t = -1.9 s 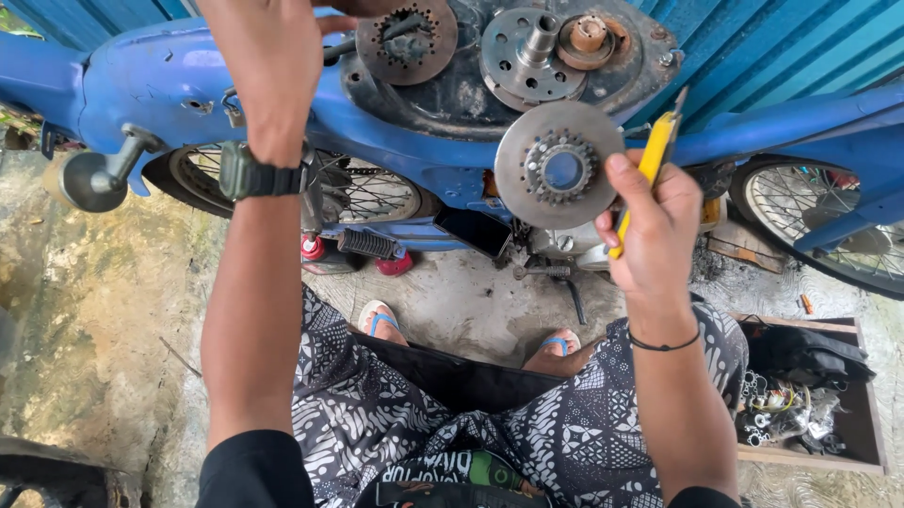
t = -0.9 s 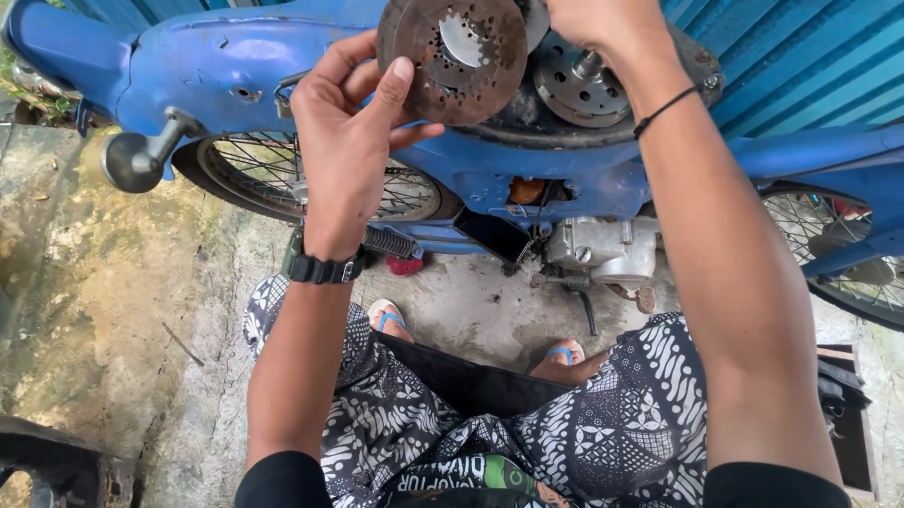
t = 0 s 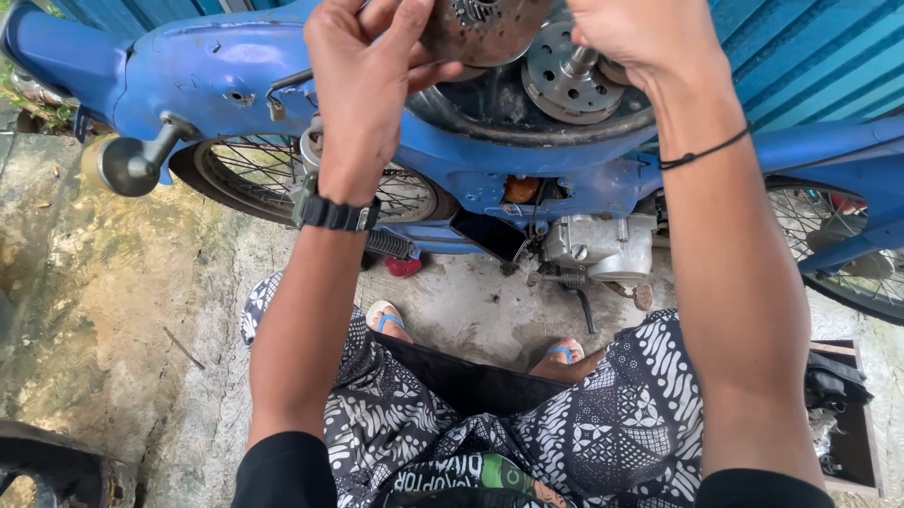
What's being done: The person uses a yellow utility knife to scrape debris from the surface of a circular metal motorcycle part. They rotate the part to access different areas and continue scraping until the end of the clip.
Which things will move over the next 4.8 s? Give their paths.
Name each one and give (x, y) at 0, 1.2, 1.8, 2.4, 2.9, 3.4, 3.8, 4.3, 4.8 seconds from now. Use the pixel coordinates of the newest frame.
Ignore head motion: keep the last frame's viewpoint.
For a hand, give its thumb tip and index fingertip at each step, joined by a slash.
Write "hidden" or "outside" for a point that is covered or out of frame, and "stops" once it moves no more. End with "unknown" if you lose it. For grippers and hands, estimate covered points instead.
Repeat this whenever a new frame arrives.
yellow utility knife: hidden (704, 60) (682, 160) (620, 186) (609, 187) (593, 187) (587, 190) (579, 203) (584, 201)
rusty perforated metal disc: (480, 17) (596, 63) (582, 147) (539, 185) stops
left hand: outside outside (505, 133)/(560, 93) (485, 155)/(562, 133) (501, 158)/(565, 135) (503, 149)/(568, 133) stops
right hand: outside (652, 39)/(663, 56) (641, 148)/(645, 164) (600, 189)/(615, 175) (595, 188)/(613, 171) (578, 186)/(596, 176) (569, 191)/(590, 183) stops

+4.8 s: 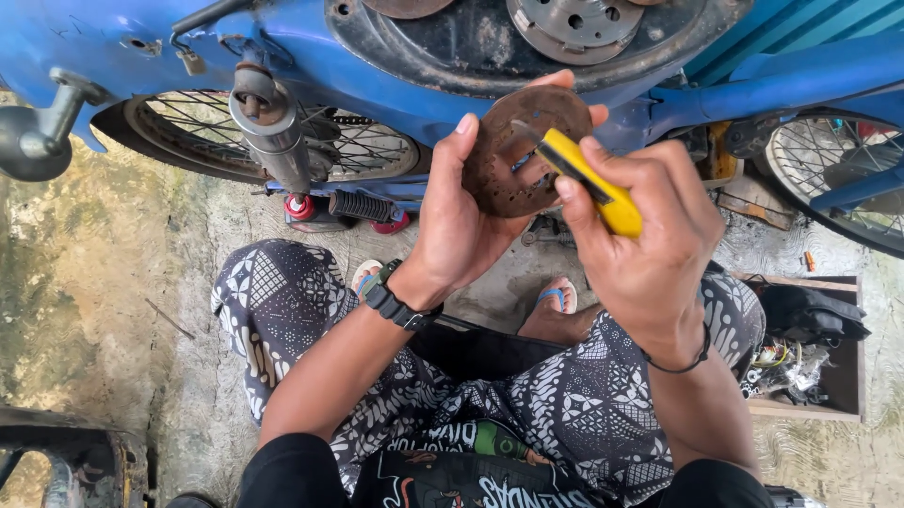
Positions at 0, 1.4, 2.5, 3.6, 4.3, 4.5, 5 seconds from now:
yellow utility knife: (586, 179) (588, 183) (593, 181) (580, 192) (593, 186) (578, 195) (590, 192)
rusty perforated metal disc: (525, 151) (522, 153) (527, 157) (528, 162) (527, 159) (529, 163) (535, 168)
left hand: (476, 117)/(566, 82) (466, 117)/(561, 78) (472, 119)/(571, 87) (479, 120)/(574, 92) (473, 119)/(571, 91) (477, 124)/(575, 93) (494, 130)/(585, 102)

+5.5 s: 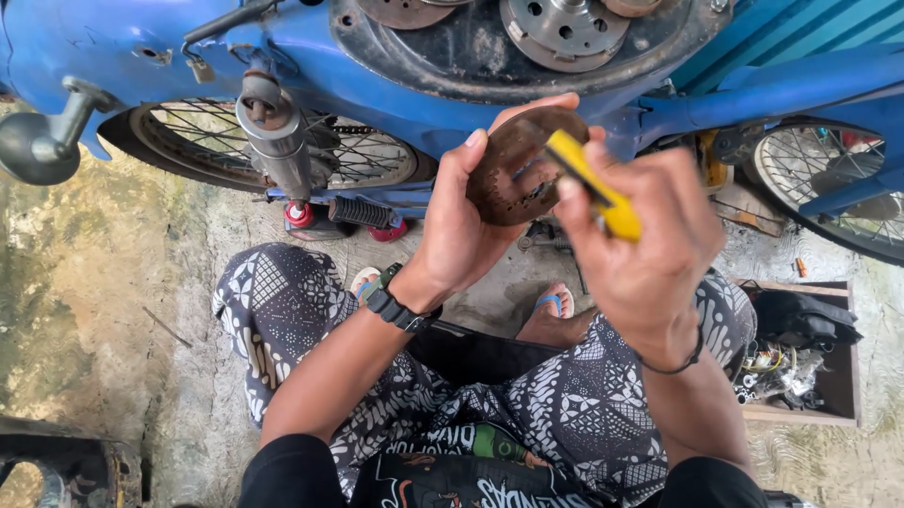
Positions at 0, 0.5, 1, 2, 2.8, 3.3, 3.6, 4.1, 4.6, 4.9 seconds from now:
yellow utility knife: (589, 182) (595, 177) (590, 180) (593, 178) (561, 200) (553, 209) (555, 210) (564, 206) (570, 207) (577, 199)
rusty perforated metal disc: (527, 165) (529, 164) (530, 167) (532, 165) (526, 165) (524, 169) (528, 177) stops
left hand: (485, 134)/(568, 105) (488, 135)/(568, 104) (488, 137)/(567, 107) (491, 138)/(568, 107) (484, 136)/(565, 105) (476, 141)/(569, 115) (465, 128)/(578, 127) (461, 116)/(586, 143) stops
right hand: (558, 185)/(588, 168) (563, 182)/(593, 168) (558, 187)/(590, 177) (567, 182)/(594, 168) (551, 194)/(579, 178) (543, 202)/(566, 186) (542, 206)/(556, 186) (543, 205)/(562, 188) (543, 211)/(566, 195) (550, 204)/(572, 189)

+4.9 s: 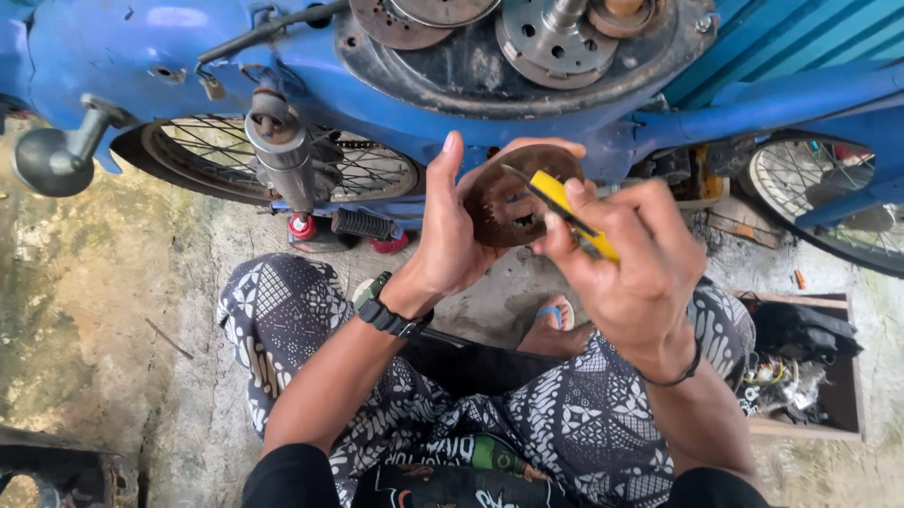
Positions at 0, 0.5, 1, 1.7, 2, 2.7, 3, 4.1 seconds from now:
yellow utility knife: (569, 212) (558, 220) (549, 230) (561, 219) (583, 197) (588, 181) (592, 181) (573, 197)
left hand: (457, 132)/(574, 164) (461, 135)/(569, 158) (470, 143)/(577, 165) (438, 130)/(580, 172) (470, 139)/(573, 161) (486, 149)/(572, 132) (485, 161)/(561, 140) (495, 171)/(569, 149)
right hand: (544, 216)/(564, 202) (538, 219)/(555, 202) (534, 226)/(549, 210) (547, 218)/(561, 196) (554, 195)/(578, 150) (559, 182)/(587, 149) (578, 177)/(584, 142) (549, 188)/(561, 196)

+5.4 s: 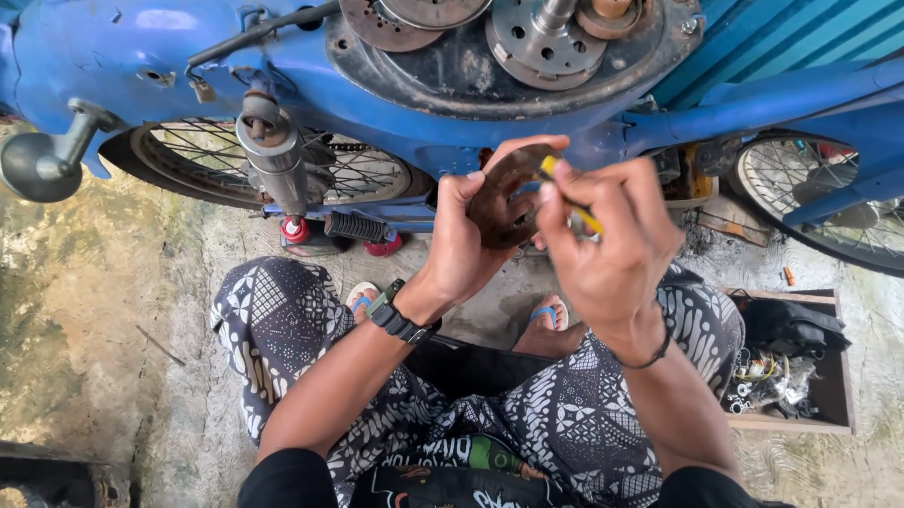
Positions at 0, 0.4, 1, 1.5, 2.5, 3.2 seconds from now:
yellow utility knife: (569, 193) (559, 198) (556, 196) (561, 196) (546, 204) (547, 204)
right hand: (549, 184)/(558, 184) (537, 187)/(545, 192) (539, 189)/(546, 197) (543, 184)/(551, 194) (534, 191)/(542, 198) (527, 199)/(536, 210)

